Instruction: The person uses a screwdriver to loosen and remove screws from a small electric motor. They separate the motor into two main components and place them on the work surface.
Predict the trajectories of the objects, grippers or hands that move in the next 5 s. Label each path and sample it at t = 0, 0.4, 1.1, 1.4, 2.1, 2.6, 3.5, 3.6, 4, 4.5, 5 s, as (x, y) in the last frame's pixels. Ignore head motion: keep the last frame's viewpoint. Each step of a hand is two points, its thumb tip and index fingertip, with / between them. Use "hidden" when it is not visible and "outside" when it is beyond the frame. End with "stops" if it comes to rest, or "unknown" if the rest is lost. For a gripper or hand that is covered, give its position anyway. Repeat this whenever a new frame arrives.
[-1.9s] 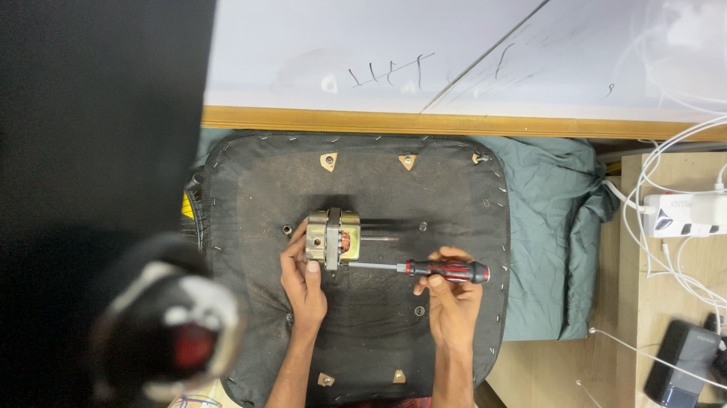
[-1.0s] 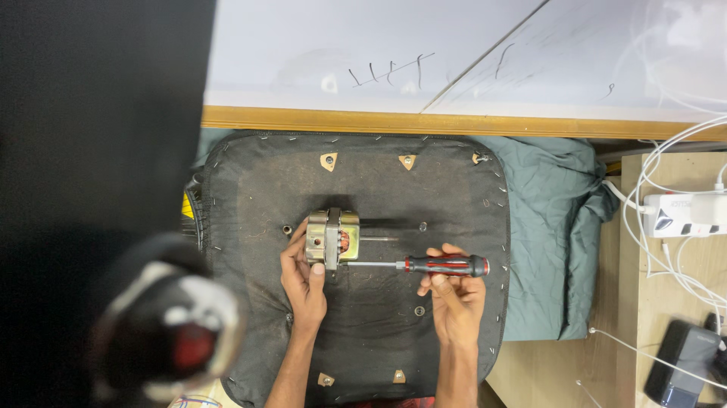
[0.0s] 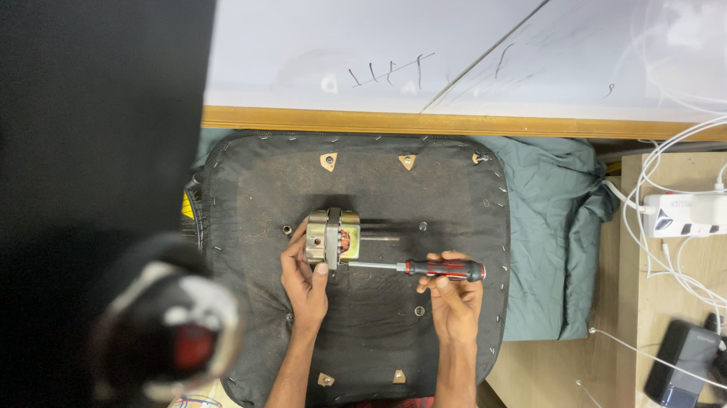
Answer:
red and black screwdriver: (423, 267) (426, 266) (439, 274) (435, 270) (373, 265) (389, 259) (449, 267) (447, 268) (429, 274) (410, 282) (430, 251)
round metal motor end cap: (317, 237) (316, 237) (307, 237) (303, 239) (296, 240) (309, 240) (361, 244) (357, 240) (355, 238) (348, 243) (361, 249)
motor body with copper coils and shaft: (344, 237) (345, 238) (342, 239) (345, 241) (344, 244) (360, 239) (416, 241) (413, 243) (405, 260) (402, 249) (426, 224)
left hand: (324, 261)/(310, 238) (323, 262)/(310, 239) (308, 261)/(301, 235) (300, 266)/(292, 244) (279, 265)/(278, 242) (289, 262)/(282, 239) (360, 274)/(338, 233) (357, 269)/(329, 230) (377, 267)/(326, 222) (362, 265)/(322, 225) (371, 273)/(344, 227)
right hand: (440, 279)/(446, 255) (448, 276)/(454, 249) (469, 261)/(457, 247) (463, 260)/(454, 247) (324, 289)/(386, 238) (356, 265)/(389, 233) (407, 268)/(447, 239) (402, 271)/(447, 240) (381, 286)/(433, 241) (391, 272)/(420, 241) (409, 245)/(440, 215)

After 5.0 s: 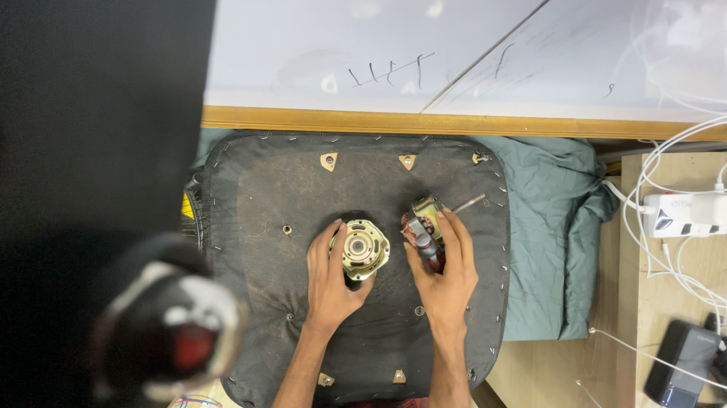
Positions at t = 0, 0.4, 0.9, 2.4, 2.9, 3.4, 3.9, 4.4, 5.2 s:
red and black screwdriver: (429, 250) (423, 294) (428, 293) (391, 272) (403, 288) (406, 289) (405, 289) (406, 284) (394, 288)
round metal motor end cap: (360, 248) (356, 267) (351, 252) (348, 244) (346, 245) (345, 245) (338, 241) stops
left hand: (370, 273)/(343, 227) (366, 284)/(345, 266) (373, 289)/(333, 236) (349, 255)/(346, 239) (367, 267)/(345, 242) (367, 269)/(359, 241) (364, 264)/(363, 237) stops
right hand: (409, 244)/(440, 214) (414, 269)/(427, 252) (409, 289)/(414, 274) (366, 271)/(389, 254) (386, 293)/(410, 272) (390, 293)/(410, 272) (381, 292)/(412, 268) (387, 291)/(408, 262) (367, 285)/(389, 261)

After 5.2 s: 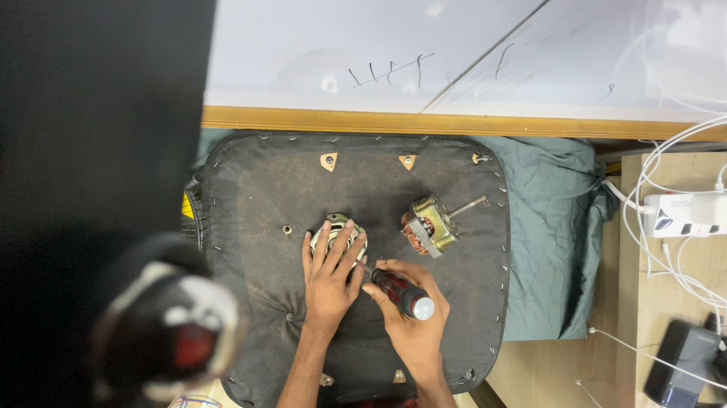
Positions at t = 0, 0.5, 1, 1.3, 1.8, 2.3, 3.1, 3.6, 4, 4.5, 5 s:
red and black screwdriver: (394, 288) (412, 280) (402, 286) (410, 282) (414, 281) (410, 282) (413, 282) (409, 287) (417, 280) (416, 277) (408, 282)
right hand: (367, 285)/(390, 261) (383, 289)/(413, 257) (381, 286)/(391, 264) (390, 292)/(409, 263) (391, 286)/(416, 262) (387, 283)/(407, 260) (385, 286)/(418, 253) (388, 287)/(413, 264) (390, 286)/(418, 259) (397, 283)/(424, 255) (389, 287)/(410, 261)

